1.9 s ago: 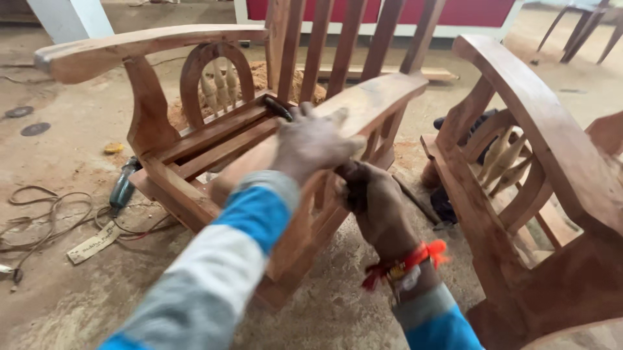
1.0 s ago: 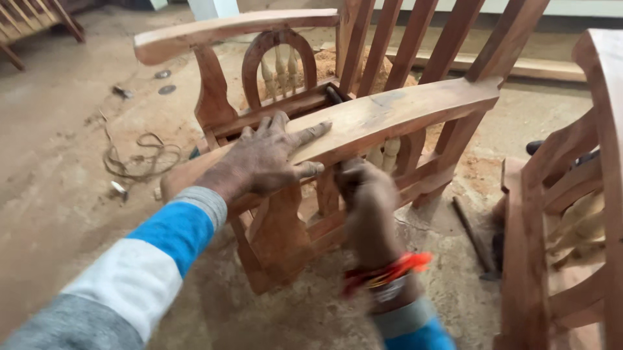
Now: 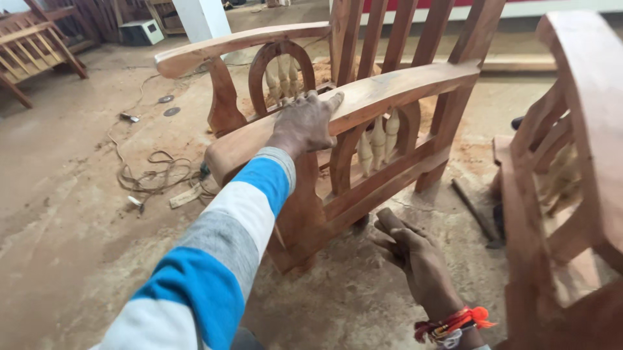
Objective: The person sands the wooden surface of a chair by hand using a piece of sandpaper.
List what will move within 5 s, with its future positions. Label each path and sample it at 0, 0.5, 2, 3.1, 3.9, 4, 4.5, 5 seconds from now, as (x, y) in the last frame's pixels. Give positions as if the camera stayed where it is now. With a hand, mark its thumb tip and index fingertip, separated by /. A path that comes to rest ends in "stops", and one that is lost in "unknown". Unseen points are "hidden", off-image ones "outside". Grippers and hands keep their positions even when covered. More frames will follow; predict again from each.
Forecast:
folded brown sandpaper: (389, 221) (392, 200) (402, 290) (295, 195) (267, 189) (273, 187) (353, 150) (297, 186)
left hand: (332, 143)/(340, 94) (325, 150)/(342, 102) (331, 154)/(338, 97) (394, 104)/(360, 108) (386, 89)/(365, 106) (388, 87)/(367, 105) stops
right hand: (397, 231)/(385, 215) (405, 212)/(391, 195) (411, 313)/(402, 291) (280, 210)/(296, 192) (271, 186)/(286, 180) (271, 188)/(293, 186) (320, 173)/(343, 164) (293, 195)/(319, 179)

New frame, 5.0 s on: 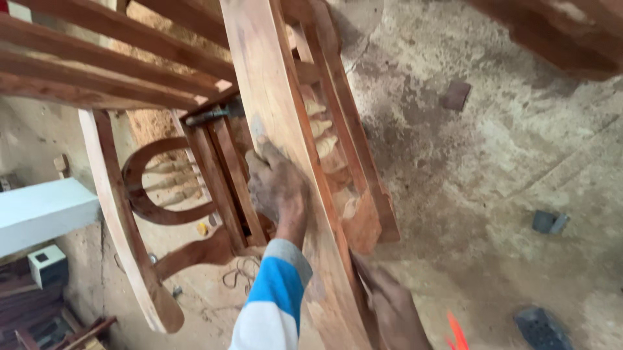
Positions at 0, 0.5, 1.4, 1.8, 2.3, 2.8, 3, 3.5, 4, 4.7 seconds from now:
folded brown sandpaper: (358, 268) (338, 213) (337, 188) (344, 190) (333, 172) (308, 127) (308, 105) (316, 119) (306, 103) (307, 92)
left hand: (259, 139)/(266, 152) (259, 142)/(266, 153) (254, 132)/(261, 147) (254, 126)/(256, 139) (254, 128)/(243, 136) (245, 119)/(229, 128) (241, 114)/(247, 128) (244, 119)/(249, 132) stops
right hand: (368, 277)/(351, 238) (355, 245)/(340, 209) (335, 205)/(326, 168) (349, 210)/(334, 177) (336, 184)/(327, 155) (312, 140)/(299, 124) (315, 132)/(305, 104) (313, 119)/(311, 106) (310, 106)/(301, 81) (313, 114)/(300, 89)

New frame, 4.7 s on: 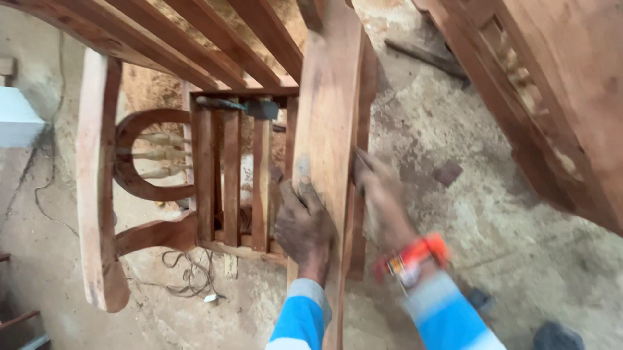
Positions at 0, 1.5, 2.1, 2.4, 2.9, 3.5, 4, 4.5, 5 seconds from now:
folded brown sandpaper: (359, 165) (354, 200) (365, 197) (360, 200) (364, 196) (360, 202) (362, 208) (361, 191) (357, 200)
left hand: (304, 181)/(299, 186) (306, 184)/(286, 179) (306, 175)/(294, 176) (306, 174)/(293, 174) (308, 174)/(302, 179) (307, 171)/(306, 180) (309, 174)/(303, 180) (307, 169)/(302, 176) (304, 171)/(277, 164)
right hand: (362, 190)/(352, 156) (353, 212)/(339, 185) (371, 209)/(370, 198) (362, 212)/(359, 201) (360, 211)/(359, 181) (368, 217)/(354, 192) (369, 208)/(357, 198) (362, 203)/(348, 188) (358, 199)/(344, 192)

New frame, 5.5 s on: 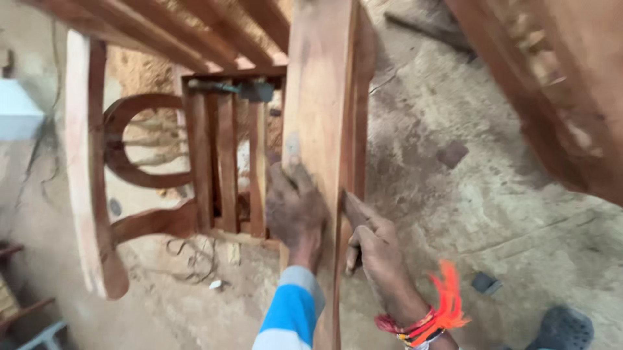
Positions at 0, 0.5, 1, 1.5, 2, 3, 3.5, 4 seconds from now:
folded brown sandpaper: (350, 207) (349, 226) (345, 219) (347, 221) (348, 227) (349, 203) (349, 199) (348, 214)
left hand: (292, 158)/(270, 149) (294, 175)/(276, 166) (294, 177)/(275, 169) (294, 167)/(270, 166) (314, 199)/(276, 189) (309, 257)/(279, 246) (308, 257)/(279, 246) (313, 259)/(283, 250)
right hand: (348, 201)/(337, 186) (350, 226)/(338, 210) (349, 228)/(336, 213) (350, 234)/(341, 214) (358, 235)/(344, 213) (347, 199)/(333, 190) (352, 206)/(344, 183) (351, 229)/(332, 205)

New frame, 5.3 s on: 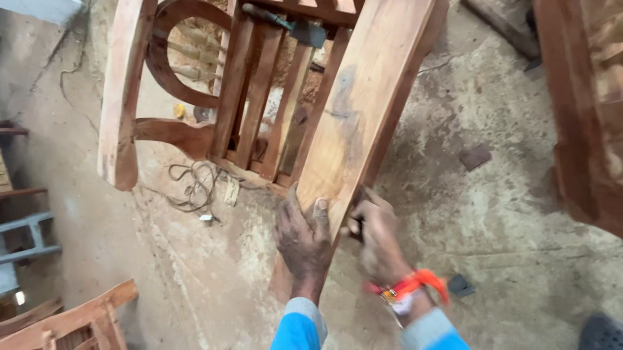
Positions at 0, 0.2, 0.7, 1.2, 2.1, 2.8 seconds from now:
folded brown sandpaper: (362, 198) (362, 206) (522, 92) (437, 162) (366, 201) (365, 207)
left hand: (323, 202)/(295, 187) (324, 199)/(293, 183) (326, 196)/(297, 182) (328, 190)/(298, 176) (332, 196)/(302, 180) (331, 195)/(301, 180)
right hand: (362, 207)/(353, 196) (360, 212)/(352, 194) (517, 131)/(509, 115) (443, 175)/(432, 154) (376, 215)/(365, 217) (368, 211)/(357, 196)

